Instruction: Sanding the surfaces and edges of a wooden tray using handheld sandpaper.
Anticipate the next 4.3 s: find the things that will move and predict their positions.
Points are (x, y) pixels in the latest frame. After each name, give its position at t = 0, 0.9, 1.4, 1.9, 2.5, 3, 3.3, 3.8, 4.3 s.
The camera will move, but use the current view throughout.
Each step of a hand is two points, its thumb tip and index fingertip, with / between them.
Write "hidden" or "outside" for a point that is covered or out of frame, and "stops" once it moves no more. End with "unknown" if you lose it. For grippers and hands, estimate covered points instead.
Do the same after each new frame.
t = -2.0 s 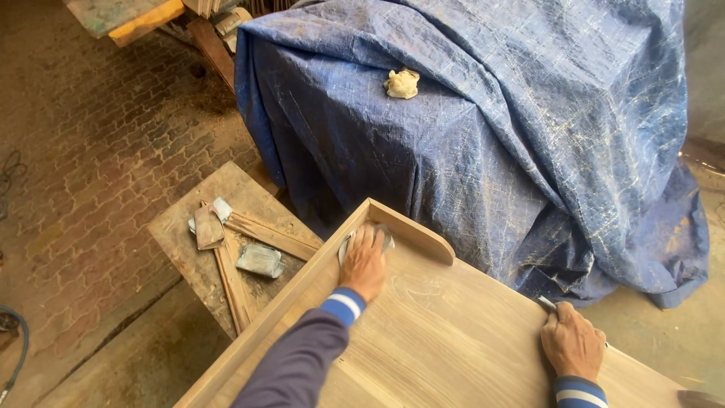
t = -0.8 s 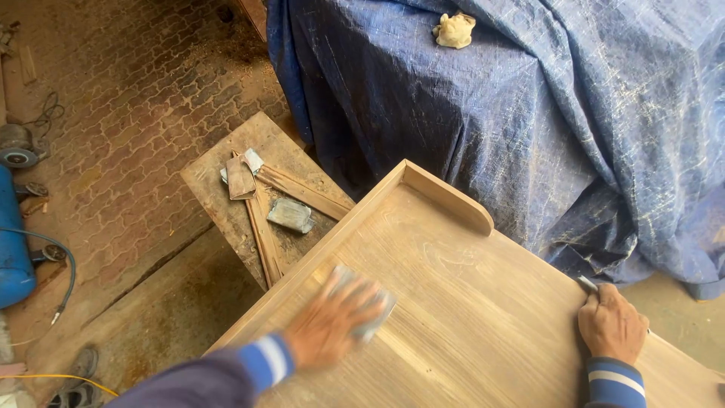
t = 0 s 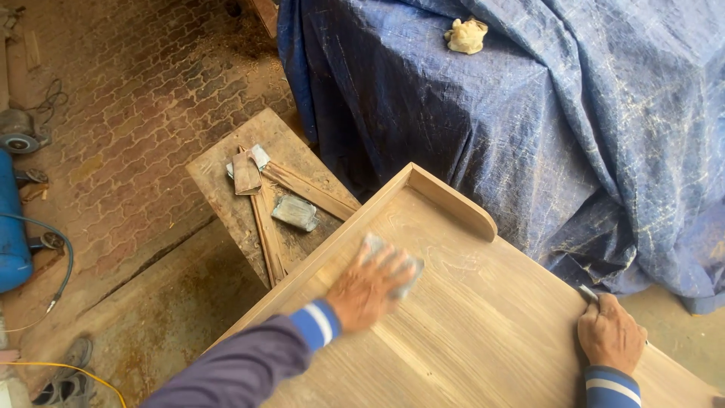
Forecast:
gray sandpaper sheet: (390, 266) (291, 360) (423, 213) (396, 268) (358, 345) (417, 217) (482, 258) (501, 284) (443, 191)
left hand: (401, 306)/(412, 275) (300, 397)/(319, 351) (431, 239)/(441, 216) unknown

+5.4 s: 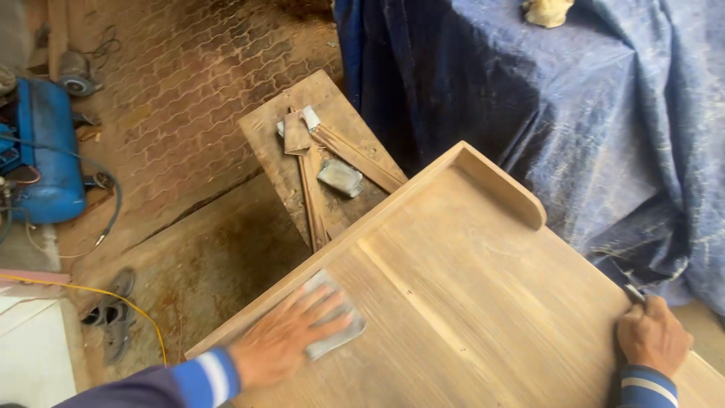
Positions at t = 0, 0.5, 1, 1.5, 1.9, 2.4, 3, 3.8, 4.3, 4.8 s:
gray sandpaper sheet: (328, 314) (335, 297) (394, 295) (264, 333) (270, 314) (269, 323) (270, 314) (260, 285) (267, 280) (442, 268)
folded blue-gray sandpaper: (636, 295) (636, 289) (638, 290) (429, 316) (373, 293) (293, 358) outside outside outside outside
left hand: (322, 348)/(361, 311) (327, 333)/(357, 295) (375, 335)/(408, 312) (253, 343)/(278, 310) (247, 329)/(270, 297) (246, 341)/(274, 308) (260, 330)/(284, 303) (251, 290)/(255, 270) (260, 282)/(265, 258) (433, 281)/(451, 262)
right hand: (644, 306)/(643, 314) (645, 309)/(646, 312) (647, 309)/(647, 310) (416, 342)/(414, 317) (361, 314)/(350, 285) (311, 374)/(288, 343) outside outside outside outside

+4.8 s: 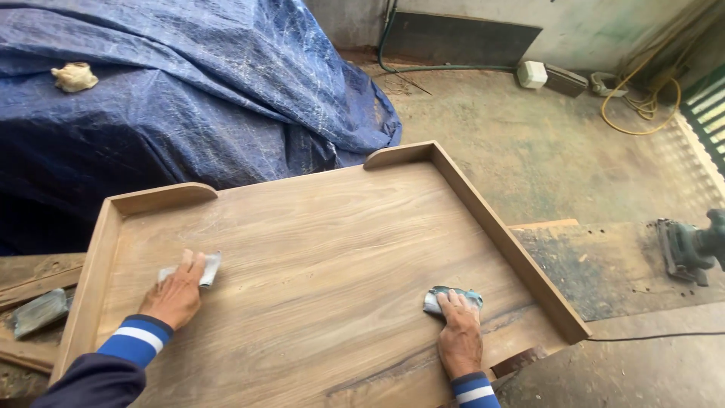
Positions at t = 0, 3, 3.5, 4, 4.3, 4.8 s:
gray sandpaper sheet: (193, 270) (412, 174) (493, 285) (506, 292) (492, 259) (507, 295)
folded blue-gray sandpaper: (452, 301) hidden hidden (462, 377) (494, 349) (554, 287)
left hand: (195, 282)/(196, 261) (428, 180)/(419, 164) (496, 304)/(509, 284) (502, 311)/(518, 298) (498, 285)/(510, 269) (509, 328)/(528, 315)

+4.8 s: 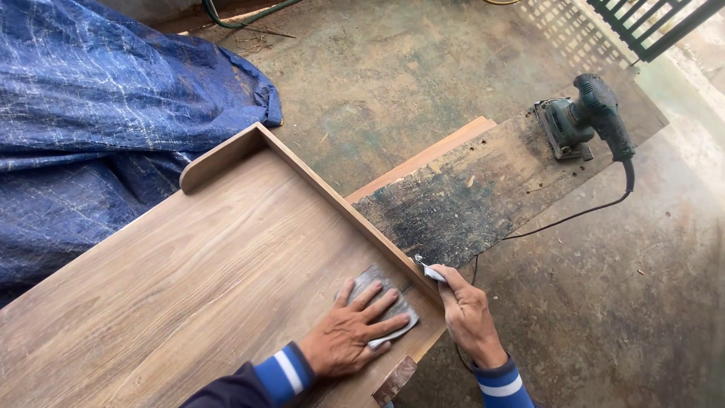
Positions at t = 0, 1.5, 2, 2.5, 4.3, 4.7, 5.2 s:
gray sandpaper sheet: (381, 306) (320, 247) (245, 179) (262, 198) (284, 173) (389, 293) (307, 197)
folded blue-gray sandpaper: (431, 271) hidden hidden (432, 275) (440, 301) (430, 286) (433, 282)
left hand: (390, 349)/(409, 320) (340, 266)/(347, 244) (269, 177)/(262, 158) (277, 203)/(263, 180) (291, 174)/(275, 166) (381, 287)/(399, 278) (327, 210)/(321, 183)

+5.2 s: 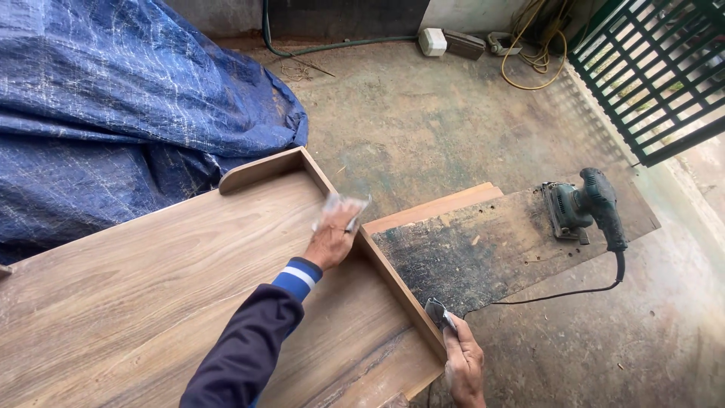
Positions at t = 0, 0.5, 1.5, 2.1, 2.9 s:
gray sandpaper sheet: (342, 212) (352, 222) (396, 344) (299, 324) (316, 318)
folded blue-gray sandpaper: (439, 315) (444, 315) (394, 388) (417, 377) (418, 385)
left hand: (357, 227)/(356, 203) (366, 241)/(373, 223) (380, 375)/(402, 342) (292, 350)/(311, 316) (300, 358)/(329, 328)
right hand: (446, 328)/(438, 310) (450, 329)/(444, 312) (396, 388)/(400, 370) (425, 379)/(423, 358) (425, 393)/(422, 373)

